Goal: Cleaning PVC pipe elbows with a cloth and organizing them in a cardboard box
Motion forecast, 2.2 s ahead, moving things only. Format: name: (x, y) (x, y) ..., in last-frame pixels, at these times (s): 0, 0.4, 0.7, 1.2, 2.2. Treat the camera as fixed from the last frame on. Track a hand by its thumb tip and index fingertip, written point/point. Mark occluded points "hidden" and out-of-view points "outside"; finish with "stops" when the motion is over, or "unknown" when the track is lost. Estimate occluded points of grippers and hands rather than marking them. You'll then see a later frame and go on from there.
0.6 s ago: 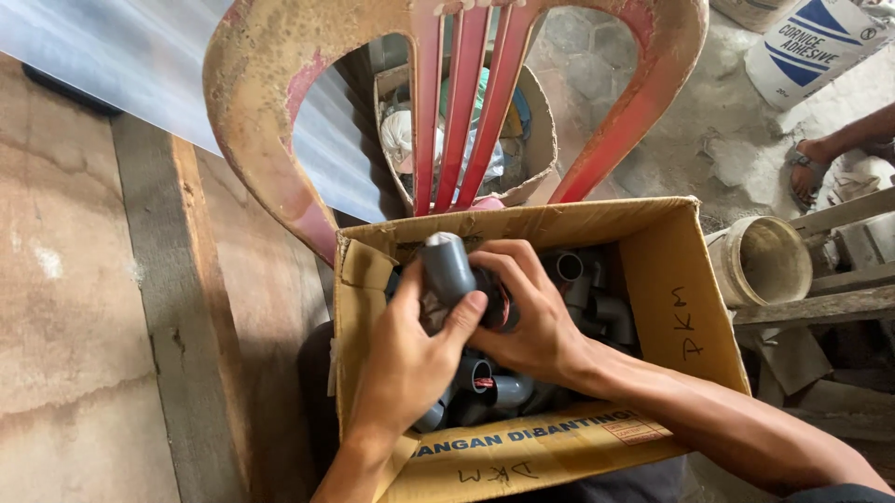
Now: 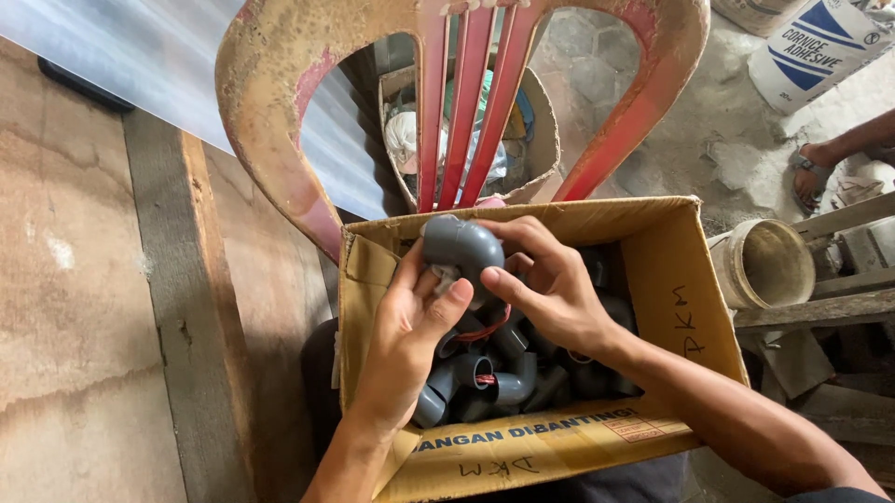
gray PVC elbow with red wire: (464, 251) (445, 278) (450, 278) (442, 276) (456, 276)
small white cloth: (445, 277) (435, 236) (433, 241) (444, 229) (428, 298)
left hand: (465, 283)/(457, 226) (471, 293)/(424, 221) (470, 298)/(439, 232) (470, 289)/(450, 233) (496, 301)/(428, 233)
right hand: (486, 274)/(474, 226) (480, 282)/(462, 247) (477, 304)/(474, 249) (469, 309)/(451, 289) (464, 318)/(463, 252)

